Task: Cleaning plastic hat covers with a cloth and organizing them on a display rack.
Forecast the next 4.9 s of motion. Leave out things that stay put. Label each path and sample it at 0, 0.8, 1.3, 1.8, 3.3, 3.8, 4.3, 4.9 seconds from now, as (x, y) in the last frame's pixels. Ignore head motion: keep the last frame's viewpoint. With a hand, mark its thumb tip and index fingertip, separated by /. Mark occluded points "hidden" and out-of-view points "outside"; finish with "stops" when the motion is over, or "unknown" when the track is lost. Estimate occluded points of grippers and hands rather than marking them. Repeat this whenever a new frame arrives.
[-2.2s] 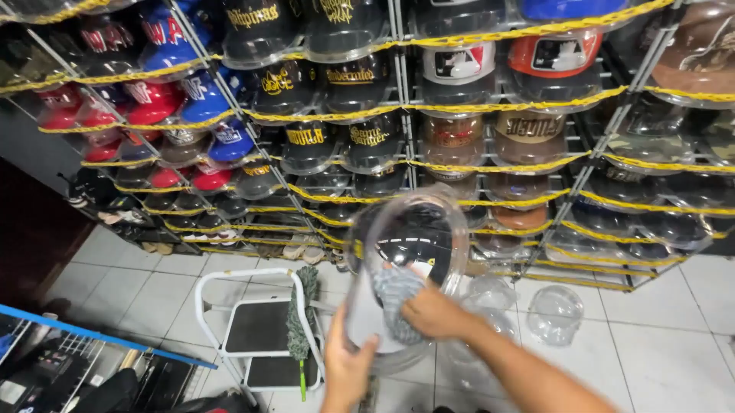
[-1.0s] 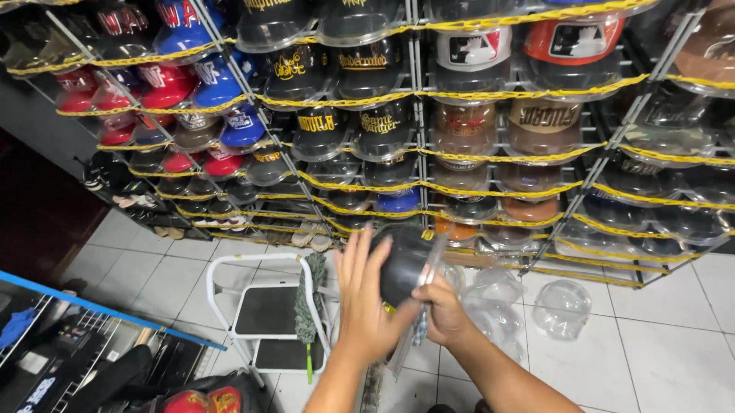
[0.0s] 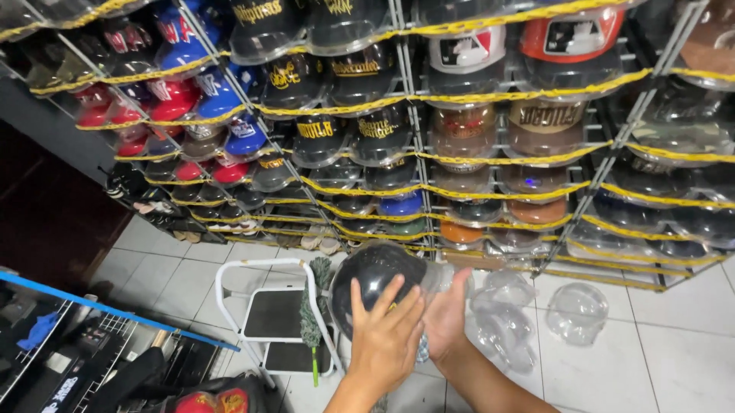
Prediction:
black cap with yellow logo in clear cover: (379, 287) (421, 290) (422, 278) (440, 270) (402, 254) (384, 260) (388, 269) (403, 292)
blue-grey checkered cloth: (423, 346) (421, 351) (401, 352) (431, 333) (380, 312) (392, 315) (407, 257) (445, 251)
left hand: (420, 320)/(424, 302) (410, 347)/(408, 301) (421, 277)/(425, 238) (413, 335)/(401, 292) (347, 294)/(341, 276) (339, 300)/(333, 282) (378, 323)/(380, 304) (328, 310)/(336, 327)
right hand: (469, 269)/(399, 278) (457, 289)/(436, 307) (422, 309)/(406, 298) (493, 272)/(418, 266) (399, 362)/(379, 341) (397, 341)/(377, 322) (411, 257)/(409, 252) (465, 275)/(435, 271)

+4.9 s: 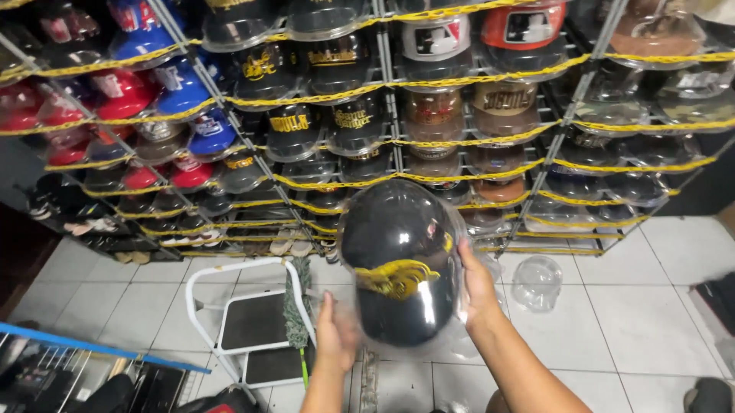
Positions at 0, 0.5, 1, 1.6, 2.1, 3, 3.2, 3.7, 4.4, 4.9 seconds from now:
black cap with yellow logo in clear cover: (402, 264) (408, 270) (420, 261) (442, 240) (457, 232) (453, 216) (418, 198) (375, 197) (358, 234) (423, 229)
blue-grey checkered cloth: (438, 219) (471, 209) (487, 196) (493, 178) (511, 184) hidden hidden (426, 243) (421, 278) (460, 293)
left hand: (327, 293)/(336, 309) (366, 285)/(363, 270) (377, 272)/(374, 259) (402, 255)/(399, 243) (439, 253)/(423, 238) (425, 228)/(417, 212) (394, 210)/(388, 197) (330, 212)/(342, 196) (305, 212)/(312, 205) (385, 257)/(377, 239)
right hand: (461, 237)/(431, 240) (472, 234)/(464, 221) (493, 219)/(483, 219) (499, 192)/(494, 198) (513, 194)/(505, 178) (471, 180)/(454, 190) (446, 239)/(436, 239) (430, 260)/(433, 234) (424, 235)/(423, 235) (465, 262)/(469, 254)

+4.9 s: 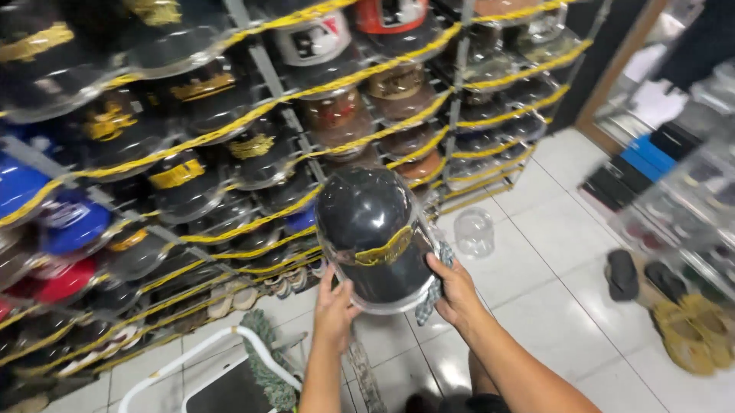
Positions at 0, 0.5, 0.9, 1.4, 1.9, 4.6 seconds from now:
black cap with yellow logo in clear cover: (374, 239) (529, 227) outside outside outside hidden
blue-grey checkered cloth: (434, 287) (574, 306) outside outside outside (614, 330)
left hand: (348, 282)/(331, 265) (485, 262)/(469, 223) (703, 328)/(692, 287) outside (600, 344)/(595, 331) (547, 346)/(530, 309)
right hand: (428, 256)/(426, 246) (570, 285)/(573, 268) outside outside outside (612, 331)/(612, 323)

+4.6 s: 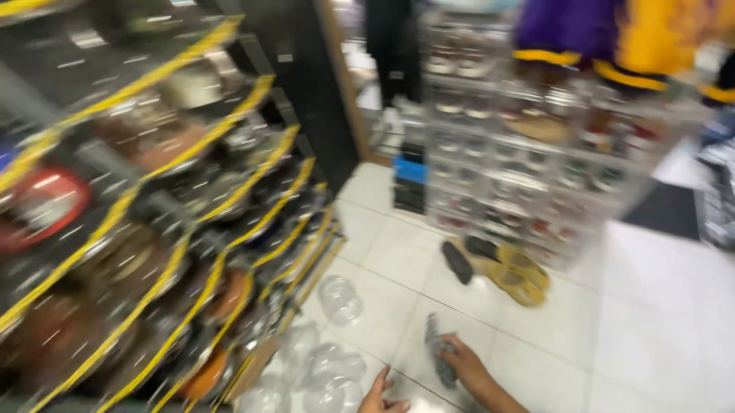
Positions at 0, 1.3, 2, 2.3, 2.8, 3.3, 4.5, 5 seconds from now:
blue-grey checkered cloth: (439, 350) outside outside outside outside outside outside outside
left hand: (408, 401)/(384, 367) outside outside outside outside outside outside outside
right hand: (437, 353)/(435, 343) outside outside outside outside outside outside outside

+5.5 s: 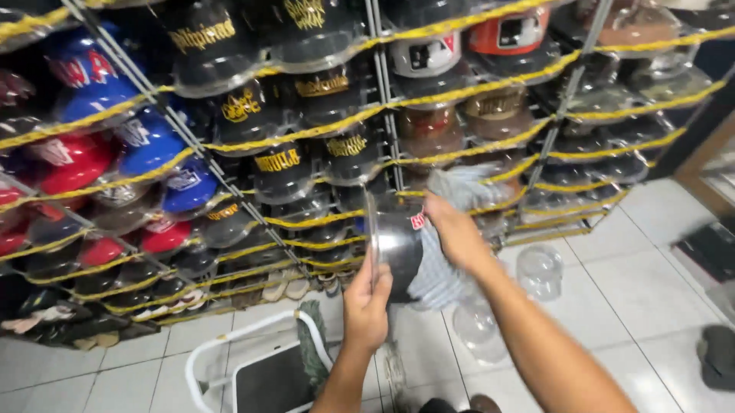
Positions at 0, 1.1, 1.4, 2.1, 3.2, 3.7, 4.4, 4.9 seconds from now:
black cap with red logo in clear cover: (396, 243) (390, 233) (417, 210) (445, 184) (388, 201) (402, 211) (468, 228) (437, 228)
blue-grey checkered cloth: (446, 247) (479, 263) (477, 247) (491, 237) (382, 286) (431, 136) (472, 167) (506, 232)
left hand: (384, 276)/(367, 247) (314, 249)/(328, 234) (377, 237)/(399, 218) (441, 237)/(422, 223) (392, 253)/(373, 232) (400, 246)/(389, 235) (418, 254)/(428, 237) (410, 261)/(419, 245)
right hand: (431, 211)/(425, 195) (453, 220)/(443, 216) (475, 203)/(466, 196) (470, 250)/(485, 204) (390, 298)/(380, 243) (404, 161)/(401, 154) (483, 169)/(455, 192) (482, 284)/(472, 236)

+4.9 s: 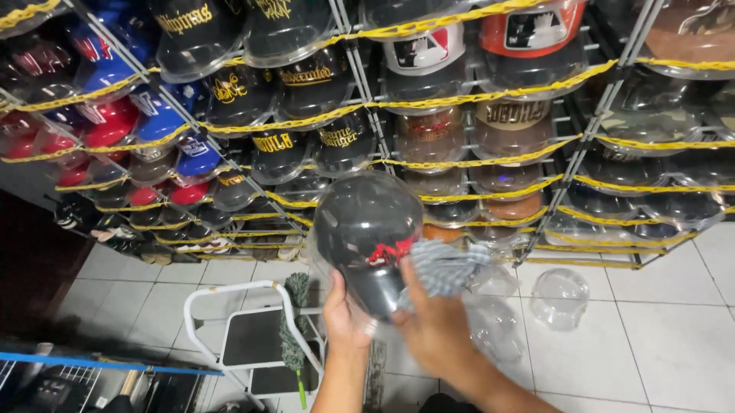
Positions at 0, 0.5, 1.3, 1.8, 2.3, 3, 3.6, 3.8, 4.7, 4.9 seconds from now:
black cap with red logo in clear cover: (367, 247) (339, 268) (267, 297) (268, 307) (312, 319) (378, 348) (363, 349) (353, 345) outside (284, 388)
blue-grey checkered cloth: (442, 267) (454, 308) (328, 383) (330, 387) (388, 306) (392, 263) (394, 281) (399, 288) (314, 328) (328, 306)
left hand: (337, 272)/(353, 257) (293, 297)/(306, 275) (221, 339)/(255, 306) (222, 344)/(247, 323) (259, 349)/(277, 337) (345, 284)/(352, 296) (345, 287)/(345, 303) (330, 293)/(338, 305) (275, 368)/(278, 365) (257, 365)/(249, 367)
right hand: (396, 316)/(406, 262) (445, 332)/(457, 287) (332, 365)/(334, 359) (342, 356)/(342, 358) (375, 301)/(373, 279) (398, 278)/(369, 254) (404, 288)/(372, 265) (414, 303)/(379, 284) (332, 342)/(297, 324) (336, 329)/(322, 305)

